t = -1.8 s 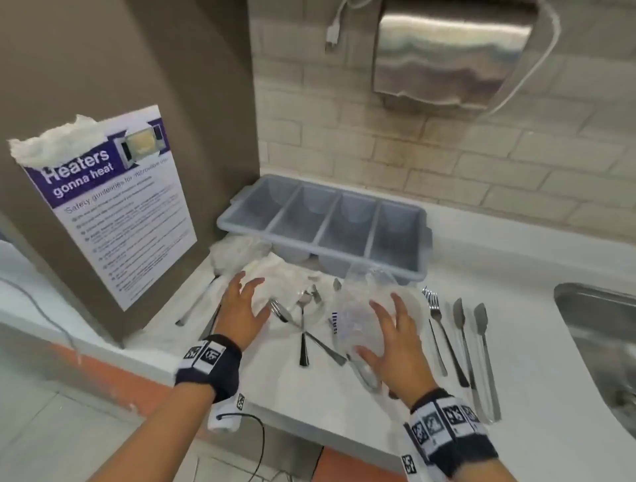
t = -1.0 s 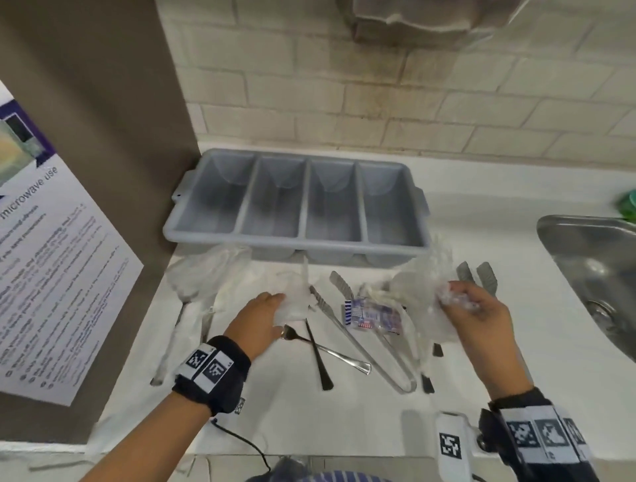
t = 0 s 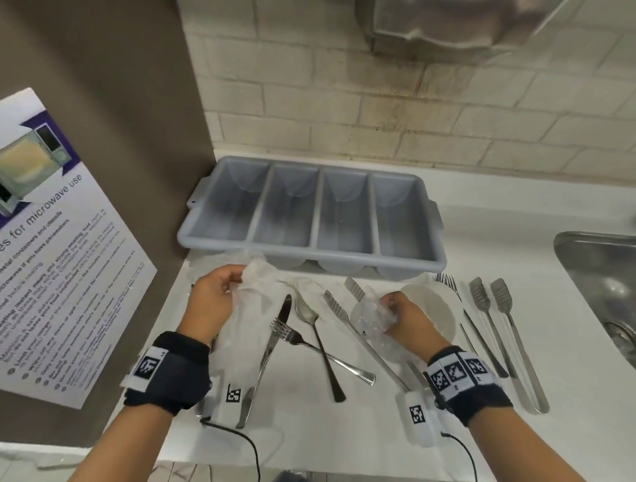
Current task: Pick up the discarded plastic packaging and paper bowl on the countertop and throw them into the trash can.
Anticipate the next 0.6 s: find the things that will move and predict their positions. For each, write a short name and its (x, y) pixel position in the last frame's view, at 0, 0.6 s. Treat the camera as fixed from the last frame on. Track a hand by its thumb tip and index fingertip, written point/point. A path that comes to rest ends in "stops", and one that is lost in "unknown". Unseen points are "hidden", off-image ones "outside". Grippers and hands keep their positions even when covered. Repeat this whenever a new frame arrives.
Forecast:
clear plastic wrapper: (374, 320) (440, 312)
white plastic sheet: (253, 303) (297, 316)
left hand: (246, 291)/(255, 270) (296, 288)/(311, 290)
right hand: (389, 324)/(383, 302) (443, 321)/(444, 300)

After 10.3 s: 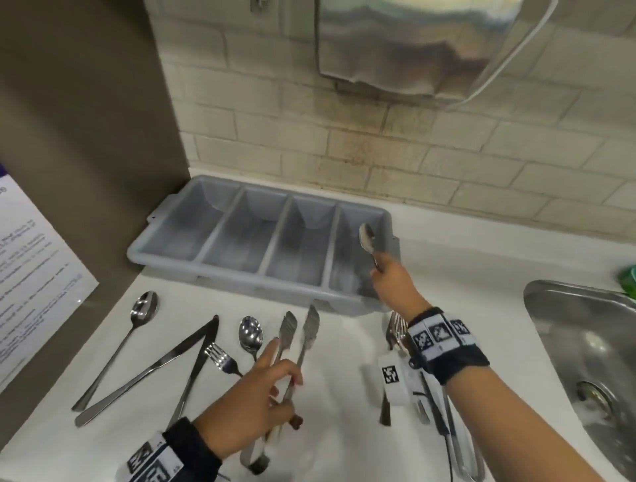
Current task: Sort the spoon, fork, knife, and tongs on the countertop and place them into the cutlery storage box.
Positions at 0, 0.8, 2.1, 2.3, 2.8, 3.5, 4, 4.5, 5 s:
metal spoon: (255, 353) (255, 353) (255, 353) (260, 377) (237, 361) (203, 268) (365, 246) (351, 254) (351, 254)
metal spoon: (374, 253) (352, 255) stops
metal fork: (387, 373) (387, 373) (389, 358) (384, 362) (313, 232) (255, 245) stops
metal fork: (396, 350) (396, 350) (396, 350) (396, 350) (396, 350) (396, 350) (396, 350) (396, 350) (383, 364)
metal fork: (411, 351) (411, 351) (411, 351) (411, 351) (411, 351) (411, 351) (411, 351) (418, 360) (443, 354)
metal tongs: (283, 383) (312, 244) (304, 242) stops
left hand: (296, 407)/(303, 389) (318, 248)/(322, 248) (239, 314)/(253, 312) (262, 353)/(247, 363) (242, 355)/(240, 373) (181, 290)/(204, 272) (366, 262)/(366, 254) (391, 293)/(401, 292) (398, 367)/(385, 360)
right hand: (378, 271)/(371, 257) (383, 346)/(388, 335) (384, 368)/(384, 378) (395, 365)/(377, 370) (321, 256)/(312, 233) (272, 241)/(264, 230) (434, 371)/(429, 355) (431, 373)/(423, 369) (445, 361)/(446, 363)

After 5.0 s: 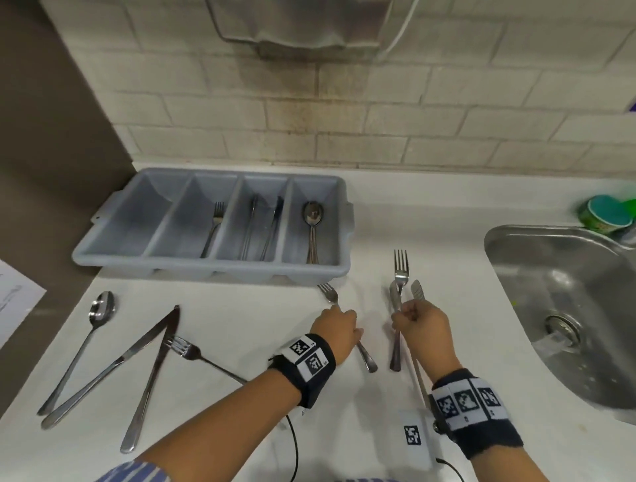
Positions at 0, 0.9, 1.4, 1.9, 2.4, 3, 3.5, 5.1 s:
metal fork: (219, 368) (219, 368) (219, 368) (219, 368) (212, 353) (201, 213) (204, 223) (213, 230)
metal fork: (348, 327) (100, 286) (161, 232) (211, 228) stops
metal fork: (399, 308) (210, 230) stops
table knife: (152, 380) (152, 380) (152, 380) (152, 380) (152, 380) (141, 369) (114, 361) hidden
table knife: (111, 368) (111, 368) (111, 368) (111, 368) (111, 368) (111, 368) (63, 369) hidden
left hand: (358, 327)/(348, 323) (89, 323)/(104, 290) (145, 253)/(155, 230) (194, 238)/(204, 234) (117, 320)/(138, 305) (143, 399)/(135, 396) (97, 400)/(108, 401) unknown
right hand: (398, 314)/(399, 315) (197, 223)/(196, 232) (196, 230)/(193, 226) (241, 289)/(238, 286) (214, 351)/(222, 353) (193, 219)/(192, 214) (185, 235)/(192, 236) unknown

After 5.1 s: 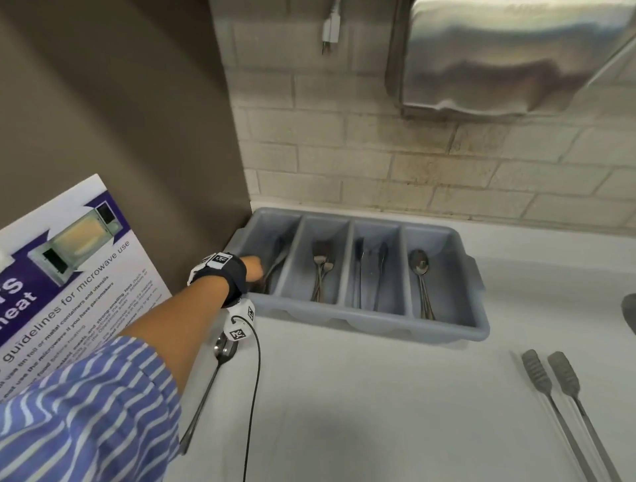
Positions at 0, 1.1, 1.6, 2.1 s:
metal spoon: (208, 392) hidden hidden (430, 282)

